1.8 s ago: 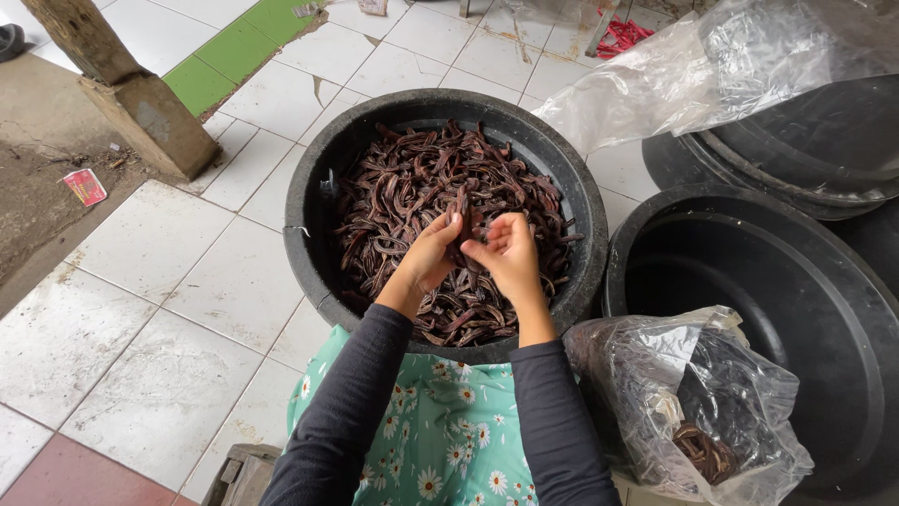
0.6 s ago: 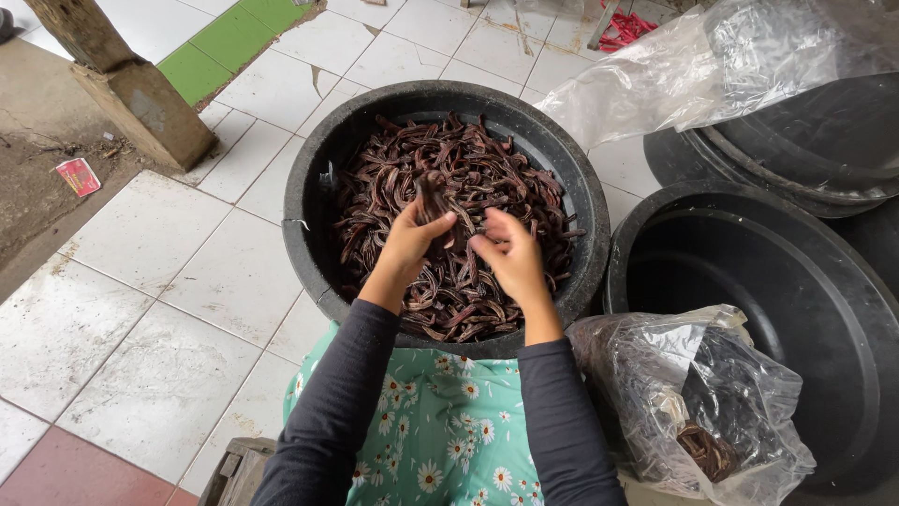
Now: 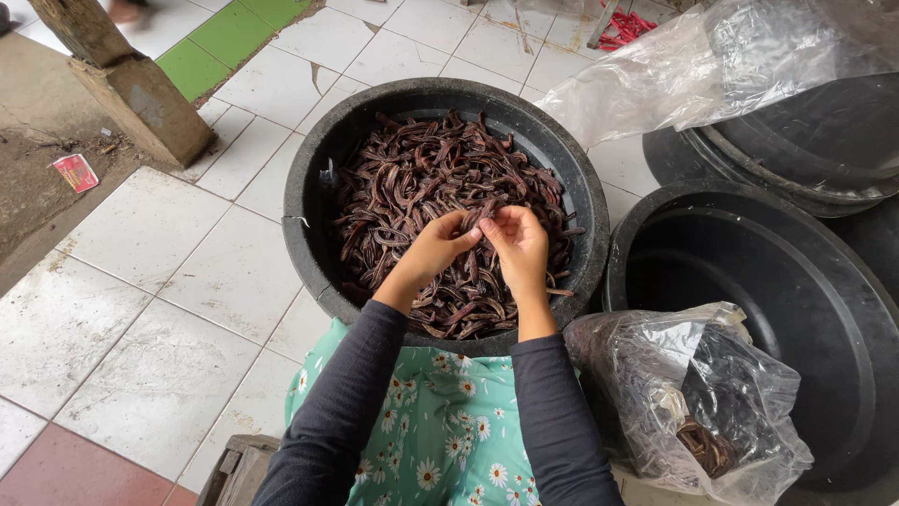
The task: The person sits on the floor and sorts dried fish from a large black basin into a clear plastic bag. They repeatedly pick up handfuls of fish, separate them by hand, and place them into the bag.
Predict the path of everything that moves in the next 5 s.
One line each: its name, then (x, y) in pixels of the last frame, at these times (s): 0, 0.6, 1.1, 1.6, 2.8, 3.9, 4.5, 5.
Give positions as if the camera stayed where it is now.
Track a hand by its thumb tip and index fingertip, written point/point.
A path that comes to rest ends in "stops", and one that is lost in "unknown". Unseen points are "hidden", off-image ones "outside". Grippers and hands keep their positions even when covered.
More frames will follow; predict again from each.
small bunch of dried fish strips: (475, 219) (443, 205) (450, 207) (442, 216) (444, 220) (473, 233) (403, 211) hidden
left hand: (478, 231)/(483, 225) (420, 198)/(442, 186) (457, 211)/(461, 210) (458, 240)/(454, 221) (442, 207)/(450, 200) (478, 246)/(477, 234) (395, 183)/(399, 192) (409, 190)/(388, 168)
right hand: (486, 220)/(493, 212) (527, 211)/(528, 204) (529, 206)/(545, 188) (509, 219)/(523, 208) (486, 232)/(498, 216) (483, 230)/(483, 216) (528, 214)/(531, 212) (574, 244)/(581, 230)

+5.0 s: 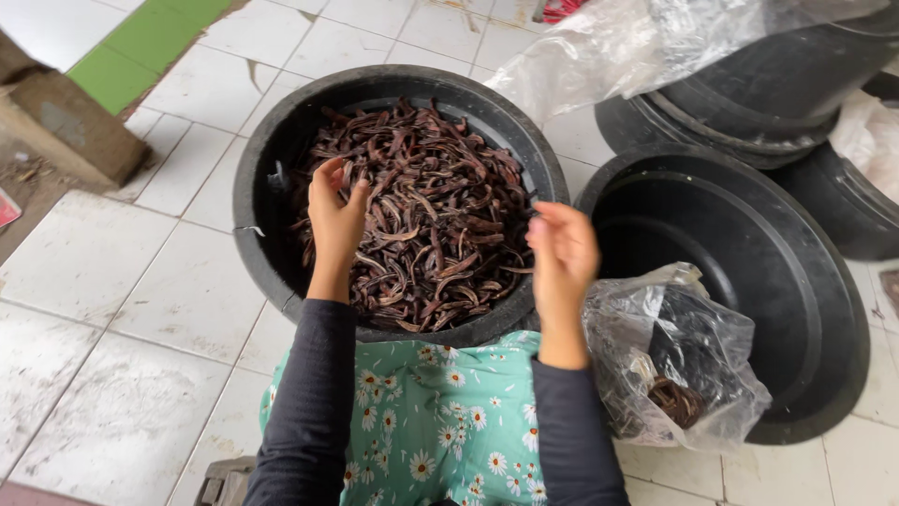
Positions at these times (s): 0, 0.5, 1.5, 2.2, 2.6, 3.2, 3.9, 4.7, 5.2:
large clump of dried fish strips: (674, 402) (674, 402) (674, 402) (674, 402) (678, 394) (698, 399) (493, 192) (396, 208) (409, 225)
open clear plastic bag: (666, 358) (666, 358) (639, 337) (639, 341) (634, 339) (648, 357) stops
left hand: (363, 184)/(338, 162) (338, 184)/(346, 182) (354, 185)/(361, 181) (356, 185)/(361, 183) (357, 183)/(360, 190) (360, 182)/(364, 184) (430, 241)/(472, 178) (371, 178)/(386, 182) (425, 211)/(423, 202)
right hand: (536, 224)/(542, 209) (651, 351)/(652, 336) (641, 425)/(659, 378) (642, 440)/(631, 365) (648, 437)/(656, 361) (675, 429)/(674, 376) (480, 221)/(533, 185) (457, 215)/(467, 195) (452, 225)/(443, 216)

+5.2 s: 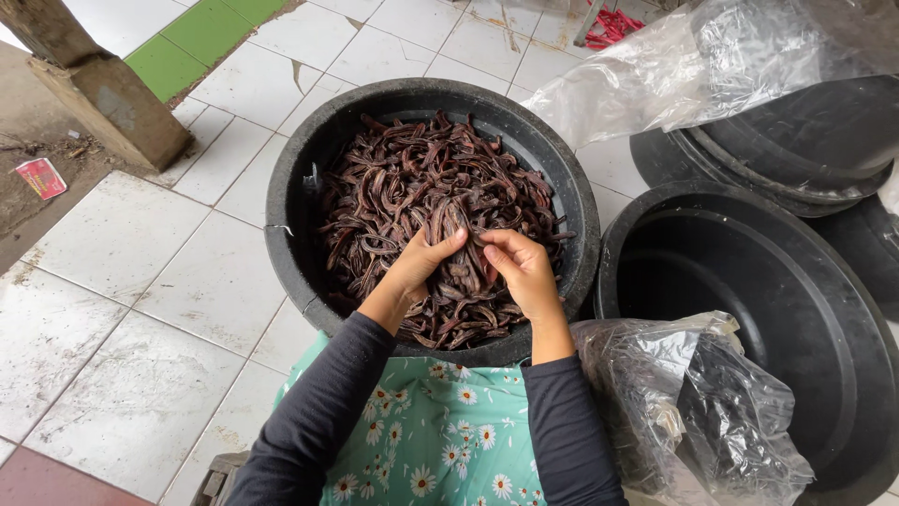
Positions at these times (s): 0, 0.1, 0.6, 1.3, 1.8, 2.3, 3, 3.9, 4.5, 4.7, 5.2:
large clump of dried fish strips: (455, 247) (457, 250) (466, 254) (458, 256) (447, 234) (443, 230) (463, 255) (455, 247) (460, 247) (441, 231) (443, 229)
left hand: (462, 231)/(459, 221) (467, 238)/(463, 221) (462, 232)/(457, 231) (470, 243)/(464, 230) (421, 209)/(461, 213) (421, 203)/(436, 214) (477, 258)/(468, 228) (447, 235)/(475, 214) (451, 229)/(484, 217) (416, 198)/(452, 196) (417, 199)/(465, 197)
right hand: (487, 247)/(479, 237) (489, 246)/(482, 237) (493, 247)/(488, 238) (564, 225)/(568, 215) (437, 278)/(448, 244) (454, 250)/(454, 241) (500, 236)/(514, 209) (528, 233)/(529, 224) (516, 232)/(519, 225) (515, 234)/(516, 226) (480, 256)/(486, 231)

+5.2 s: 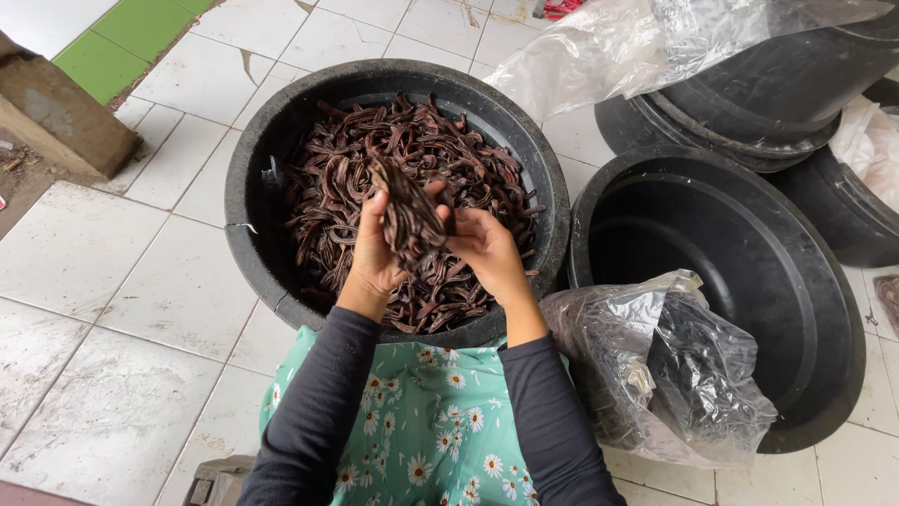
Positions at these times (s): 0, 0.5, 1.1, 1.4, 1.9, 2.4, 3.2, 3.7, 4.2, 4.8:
large clump of dried fish strips: (409, 216) (435, 248) (421, 256) (420, 253) (340, 211) (394, 240) (404, 237) (412, 235) (408, 235) (405, 224)
left hand: (378, 188)/(429, 182) (440, 240)/(456, 225) (428, 245)/(445, 235) (428, 239)/(443, 230) (321, 191)/(367, 178) (380, 222)/(420, 209) (375, 200)/(403, 203) (399, 206)/(410, 215) (384, 201)/(411, 207) (421, 252)/(402, 213)
right hand: (450, 241)/(455, 215) (470, 226)/(464, 203) (462, 230)/(455, 213) (458, 228)/(452, 213) (510, 236)/(504, 230) (445, 235)/(449, 200) (419, 255)/(422, 219) (442, 230)/(435, 224) (487, 219)/(481, 224) (434, 257)/(431, 238)

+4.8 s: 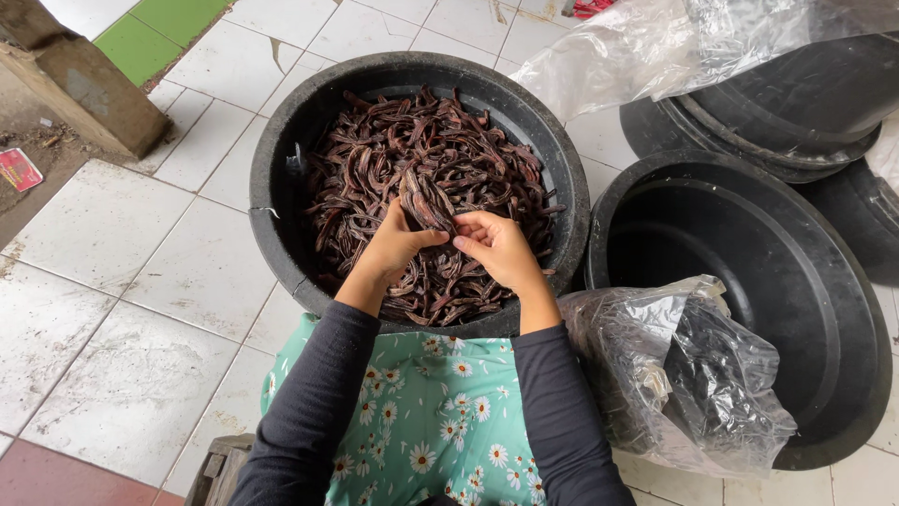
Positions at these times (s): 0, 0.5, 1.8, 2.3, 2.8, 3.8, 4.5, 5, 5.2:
large clump of dried fish strips: (428, 208) (424, 212) (434, 213) (426, 205) (437, 202) (433, 195) (455, 199) (449, 202) (423, 200)
left hand: (443, 236)/(425, 197) (440, 249)/(406, 186) (425, 232)/(435, 198) (433, 215)/(426, 175) (447, 223)/(442, 187) (424, 187)/(434, 177) (463, 212)/(455, 189) (435, 186)/(443, 181) (403, 166)/(414, 170)
right hand: (455, 242)/(453, 223) (480, 217)/(477, 208) (541, 192)/(538, 189) (481, 209)/(498, 181) (450, 235)/(450, 225) (501, 197)/(514, 171) (466, 214)/(475, 203) (486, 202)/(487, 198) (524, 191)/(523, 188)

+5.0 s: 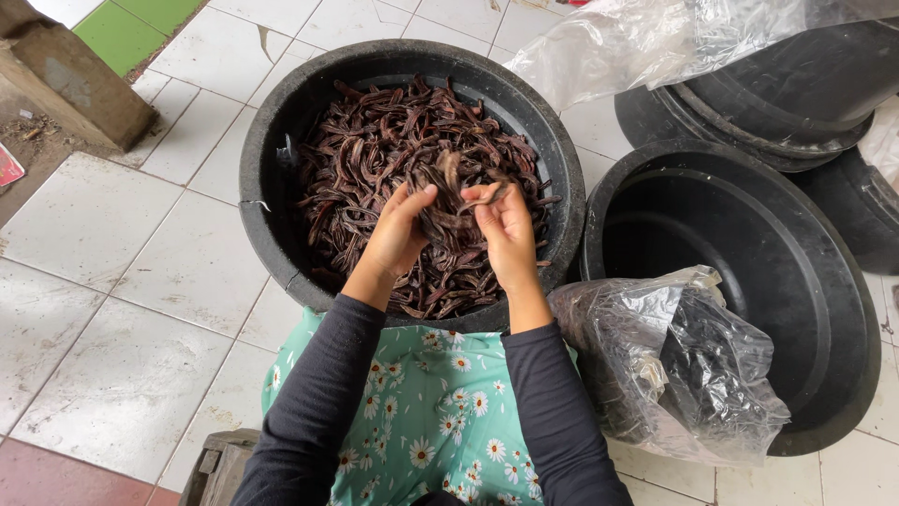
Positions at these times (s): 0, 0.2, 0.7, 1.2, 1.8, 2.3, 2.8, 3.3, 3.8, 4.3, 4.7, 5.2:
large clump of dried fish strips: (442, 204) (416, 201) (431, 194) (445, 204) (434, 217) (443, 226) (442, 222) (387, 203) (442, 230) (376, 195) (428, 213) (407, 210)
left hand: (428, 188)/(437, 181) (394, 167)/(406, 170) (442, 222)/(431, 175) (436, 236)/(434, 177) (429, 209)/(437, 195) (451, 209)/(452, 198) (431, 195)/(451, 179) (373, 163)/(384, 158) (447, 203)/(454, 206) (348, 159)/(375, 169) (433, 193)/(428, 187) (394, 174)/(416, 183)
right hand: (480, 204)/(482, 200) (519, 193)/(518, 189) (461, 221)/(463, 195) (503, 202)/(501, 194) (527, 182)/(540, 166) (476, 200)/(476, 185) (475, 208)/(476, 197) (523, 201)/(525, 191) (467, 205)/(466, 193) (511, 201)/(512, 192) (448, 234)/(447, 223) (517, 189)/(543, 160)

